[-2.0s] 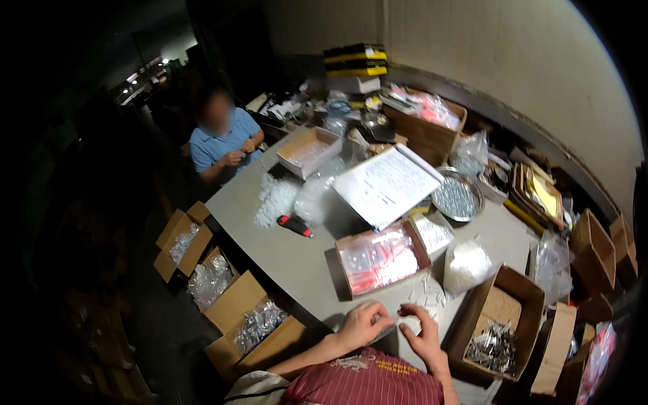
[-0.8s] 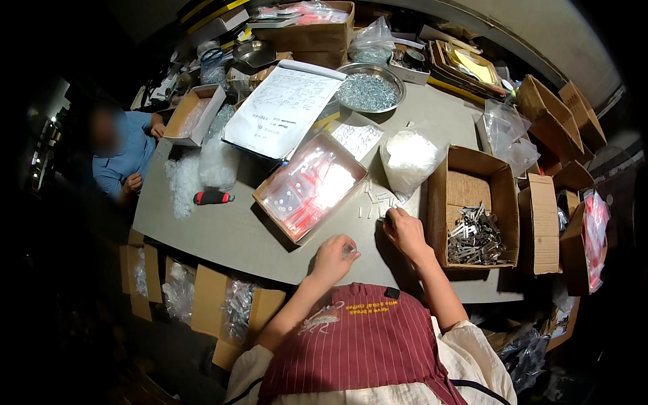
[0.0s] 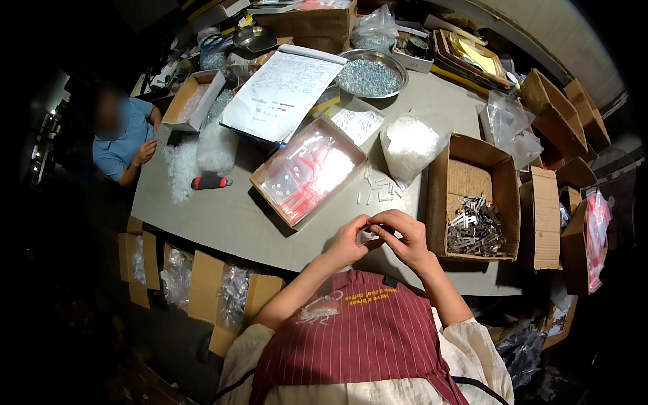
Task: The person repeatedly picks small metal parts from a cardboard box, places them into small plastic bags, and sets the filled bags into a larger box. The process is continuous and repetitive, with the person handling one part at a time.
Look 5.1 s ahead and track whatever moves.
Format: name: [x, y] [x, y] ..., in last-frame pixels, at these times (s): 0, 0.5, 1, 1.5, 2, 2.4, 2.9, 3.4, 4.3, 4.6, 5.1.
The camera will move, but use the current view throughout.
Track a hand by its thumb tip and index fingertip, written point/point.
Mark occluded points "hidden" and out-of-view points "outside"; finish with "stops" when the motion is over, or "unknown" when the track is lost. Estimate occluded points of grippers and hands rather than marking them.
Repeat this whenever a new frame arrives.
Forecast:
small clear zip bag: [367, 234] [346, 238] [341, 239] [338, 234] [336, 236] [337, 232] [338, 230] [345, 231] [356, 220] [358, 213] [377, 227]
shiny metal bracket: hidden hidden [472, 178] [457, 177] [455, 177] [455, 170] [451, 165] [454, 174] hidden hidden [411, 202]
left hand: [380, 241]/[375, 228] [357, 242]/[355, 229] [352, 242]/[350, 232] [349, 238]/[346, 228] [349, 239]/[344, 228] [349, 237]/[344, 226] [348, 237]/[344, 225] [361, 236]/[357, 224] [364, 226]/[360, 213] [357, 216]/[354, 205] [371, 236]/[371, 228]
right hand: [376, 230]/[374, 221] [471, 185]/[472, 173] [476, 177]/[477, 170] [465, 166]/[464, 164] [467, 179]/[462, 173] [461, 168]/[461, 165] [450, 163]/[455, 153] [454, 172]/[458, 169] [460, 171]/[468, 171] [464, 165]/[470, 164] [424, 202]/[424, 195]

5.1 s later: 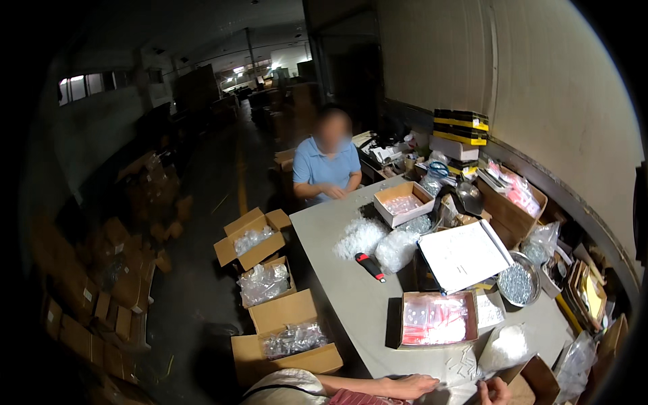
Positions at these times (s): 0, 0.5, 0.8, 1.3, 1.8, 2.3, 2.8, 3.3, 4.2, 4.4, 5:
small clear zip bag: [436, 388] [424, 387] [420, 388] [424, 385] [424, 391] [435, 384] [435, 380] [436, 384] [421, 377] [421, 380] [423, 371]
shiny metal bracket: [479, 383] [434, 381] [434, 382] [433, 383] [433, 382] [433, 381] [433, 382] [428, 381] [421, 379] [420, 381] [401, 368]
left hand: [428, 390]/[432, 386] [423, 389]/[422, 386] [418, 390]/[424, 387] [431, 393]/[430, 389] [424, 393]/[432, 387] [430, 387]/[436, 384] [439, 371]/[440, 369] [434, 374]/[432, 372] [429, 364]/[429, 364] [432, 370]/[428, 377] [427, 363]/[422, 377]
right hand: [487, 387]/[489, 384] [429, 388]/[435, 389] [420, 388]/[424, 389] [452, 381]/[458, 378] [432, 387]/[432, 384] [443, 385]/[446, 380] [446, 378]/[449, 375] [436, 380]/[440, 374] [432, 383]/[435, 382] [434, 380]/[436, 380] [508, 383]/[495, 390]

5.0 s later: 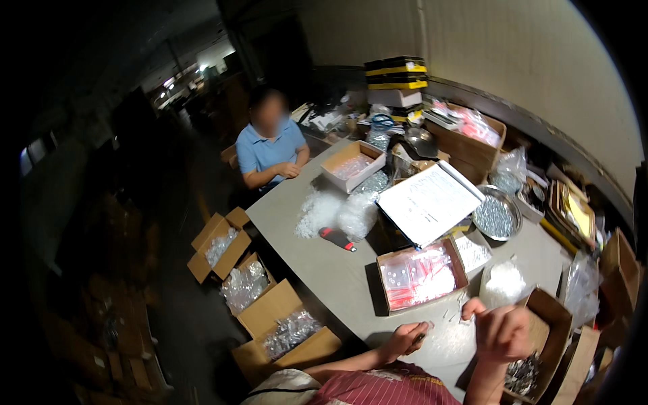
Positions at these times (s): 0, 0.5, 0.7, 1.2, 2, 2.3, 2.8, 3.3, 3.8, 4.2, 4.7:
small clear zip bag: [421, 332] [377, 326] [364, 322] [377, 292] [313, 274] [275, 311] [314, 364] hidden hidden hidden hidden
shiny metal bracket: [397, 336] [377, 328] [365, 325] [379, 293] [317, 275] [316, 319] [315, 365] hidden hidden hidden hidden
left hand: [423, 323]/[423, 338] [378, 321]/[382, 326] [365, 315]/[372, 317] [355, 282]/[377, 277] [296, 265]/[313, 261] [269, 307]/[274, 310] [315, 354]/[318, 356] [281, 350]/[286, 349] [350, 305]/[351, 298] [424, 282]/[418, 271] [420, 286]/[423, 281]

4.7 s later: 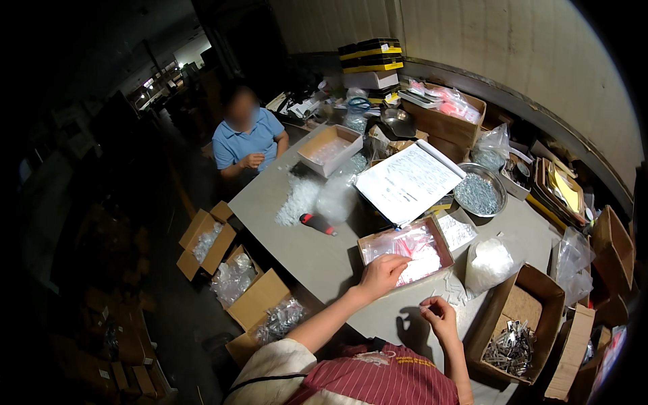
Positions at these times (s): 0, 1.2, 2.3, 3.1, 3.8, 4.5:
small clear zip bag: [403, 265] [405, 323] [419, 323] [419, 323] [411, 320] [401, 317]
left hand: [404, 266]/[407, 262] [408, 307]/[404, 306] [411, 327]/[420, 316] [419, 325]/[418, 317] [411, 323]/[416, 318] [405, 315]/[407, 311]
right hand: [423, 311]/[424, 306] [415, 323]/[415, 315] [414, 330]/[410, 318] [518, 310]/[522, 299] [506, 306]/[510, 296] [450, 311]/[462, 296]

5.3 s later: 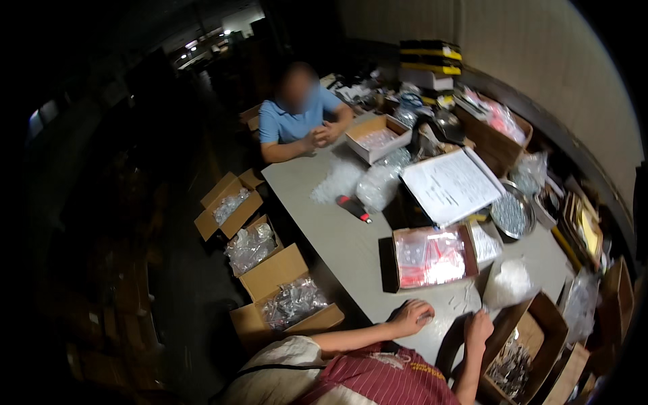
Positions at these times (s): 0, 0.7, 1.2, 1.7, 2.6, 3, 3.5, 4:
shiny metal bracket: hidden hidden hidden hidden hidden hidden [508, 329] [521, 321]
left hand: [428, 318]/[429, 314] [428, 319]/[430, 313] [427, 327]/[434, 316] [446, 329]/[449, 323] [436, 324]/[438, 317] [428, 331]/[425, 326] [424, 329]/[422, 324] [421, 329]/[419, 325]
right hand: [468, 317]/[475, 316] [462, 311]/[466, 310] [431, 331]/[428, 321] [442, 333]/[437, 323] [492, 322]/[493, 308] [504, 343]/[511, 334] [512, 343]/[519, 340] [532, 321]/[530, 326]

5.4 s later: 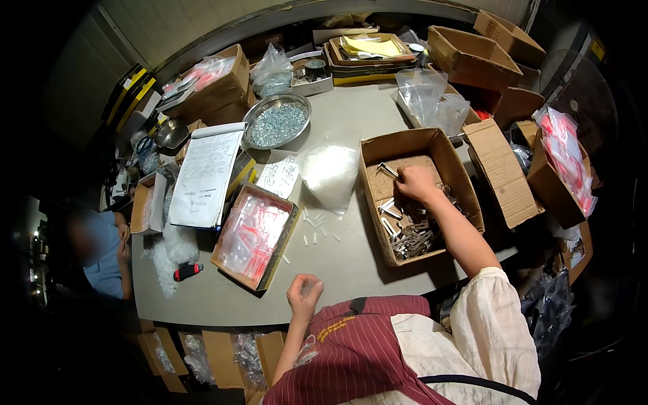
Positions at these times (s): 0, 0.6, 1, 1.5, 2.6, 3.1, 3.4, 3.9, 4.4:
small clear zip bag: [307, 287] [306, 284] [321, 263] [319, 261] [300, 252] [293, 264] [275, 279] [209, 320] [235, 360]
shiny metal bracket: [389, 171] [386, 170] [336, 255] hidden [303, 255] [302, 261] [258, 291] [214, 319] hidden
left hand: [321, 283]/[316, 282] [318, 282]/[314, 276] [337, 266]/[329, 261] [342, 262]/[336, 256] [283, 255]/[288, 242] [277, 261]/[275, 259] [260, 273]/[260, 271] [198, 326]/[200, 321] [222, 363]/[226, 358]
right hand: [397, 179]/[404, 178] [399, 172]/[402, 170] [356, 245]/[360, 244] [322, 262]/[331, 250] [310, 237]/[311, 228] [291, 267]/[286, 255] [288, 274]/[281, 270] [262, 239]/[260, 231] [272, 216]/[271, 212]

